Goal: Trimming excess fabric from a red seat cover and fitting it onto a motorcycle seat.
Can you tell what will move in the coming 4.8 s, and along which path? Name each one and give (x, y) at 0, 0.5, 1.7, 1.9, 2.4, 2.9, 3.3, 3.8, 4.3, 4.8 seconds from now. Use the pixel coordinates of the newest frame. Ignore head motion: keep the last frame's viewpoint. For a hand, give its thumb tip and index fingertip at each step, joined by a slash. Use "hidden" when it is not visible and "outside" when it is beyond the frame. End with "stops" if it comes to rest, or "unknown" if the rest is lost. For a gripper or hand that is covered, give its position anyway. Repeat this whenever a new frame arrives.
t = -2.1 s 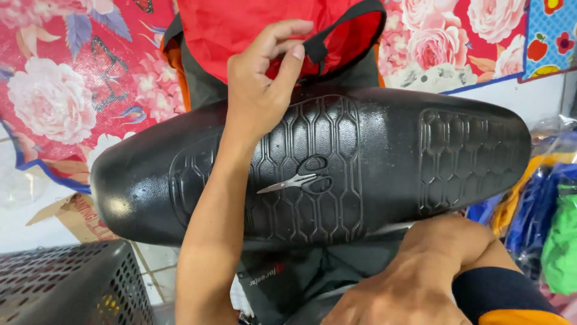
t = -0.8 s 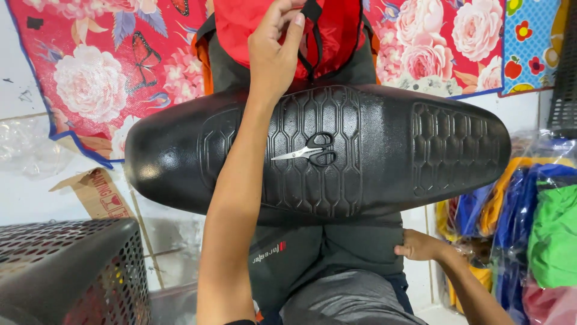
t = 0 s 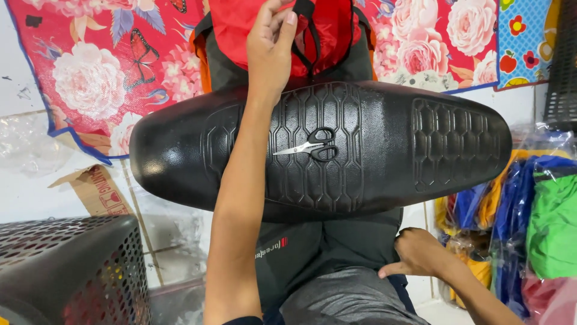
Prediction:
red seat cover with black trim: (288, 34) (287, 26) (291, 16) (293, 11) (300, 8) (303, 11) (308, 10) (301, 14) (302, 13) (313, 17)
left hand: (292, 16)/outside (298, 20)/outside (316, 46)/(330, 21) (333, 36)/(326, 27) (310, 29)/(311, 23) (310, 22)/(323, 22) (315, 27)/(308, 8) (299, 15)/(277, 10) (276, 0)/outside (309, 12)/outside
right hand: (380, 277)/(416, 257) (361, 76)/(354, 68) (336, 36)/(361, 25) (347, 27)/(373, 22) (369, 14)/(396, 23) (369, 14)/(392, 27) (365, 12)/(383, 30) (349, 19)/(369, 37) (340, 27)/(363, 43) (365, 14)/(384, 27)

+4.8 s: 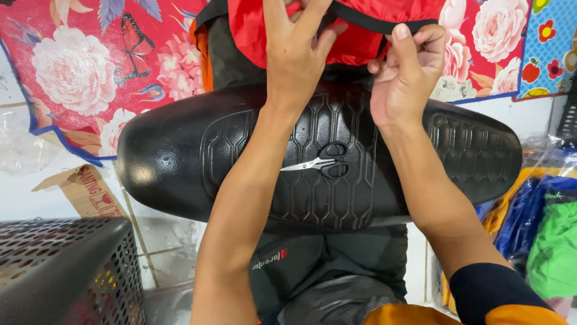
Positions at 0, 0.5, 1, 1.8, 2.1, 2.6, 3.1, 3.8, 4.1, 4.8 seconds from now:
red seat cover with black trim: (338, 25) (352, 25) (353, 28) (357, 24) (360, 25) (361, 26) (367, 28) (375, 33) stops
left hand: (333, 18)/outside (338, 26)/(346, 19) (331, 30)/(329, 51) (299, 12)/(323, 12) (274, 7)/(305, 2) (296, 15)/outside (313, 29)/(283, 59) (311, 29)/(316, 16) (297, 13)/(289, 4) (332, 44)/(343, 4)
right hand: (399, 28)/(418, 43) (410, 18)/(419, 13) (420, 34)/(435, 22) (388, 33)/(383, 45) (406, 25)/(401, 37) (401, 27)/(404, 33) (424, 33)/(422, 22) (461, 22)/(459, 20) (468, 20)/(463, 20) (407, 38)/(413, 22)

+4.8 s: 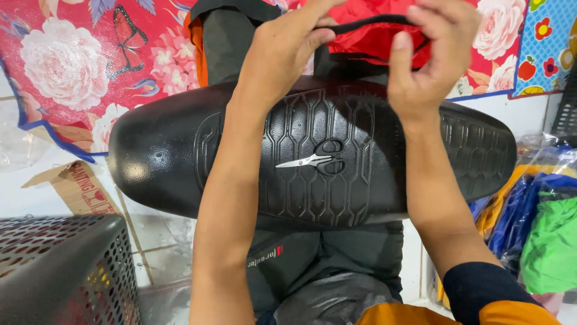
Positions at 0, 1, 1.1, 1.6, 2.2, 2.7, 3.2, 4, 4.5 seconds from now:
red seat cover with black trim: (374, 25) (382, 21) (383, 21) (383, 23) (362, 26) (326, 22) (363, 132) (395, 134) (364, 144)
left hand: (329, 37)/outside (343, 38)/(353, 13) (342, 38)/(351, 13) (349, 49)/(358, 24) (267, 16)/outside (172, 26)/(163, 6) (130, 143)/(148, 131) (125, 179)/(133, 179) (122, 195)/(138, 183)
right hand: (405, 31)/(411, 14) (368, 41)/(374, 31) (369, 40)/(378, 29) (383, 40)/(392, 46) (401, 22)/(403, 33) (434, 58)/(436, 36) (516, 136)/(547, 120) (512, 157)/(510, 149) (532, 150)/(516, 166)

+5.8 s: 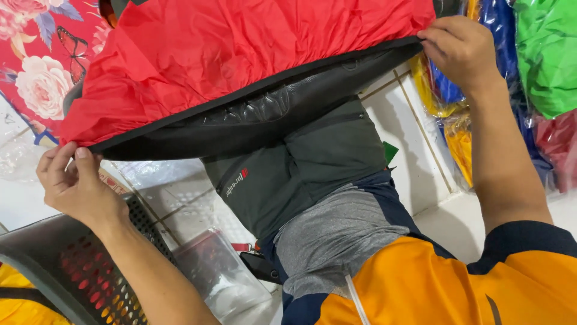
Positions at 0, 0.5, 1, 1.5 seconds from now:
left hand: (80, 150)/(75, 146) (71, 158)/(68, 151) (84, 154)/(78, 148) (101, 153)/(90, 141)
right hand: (423, 32)/(424, 34) (430, 32)/(427, 32) (421, 27)/(418, 32) (437, 53)/(442, 42)

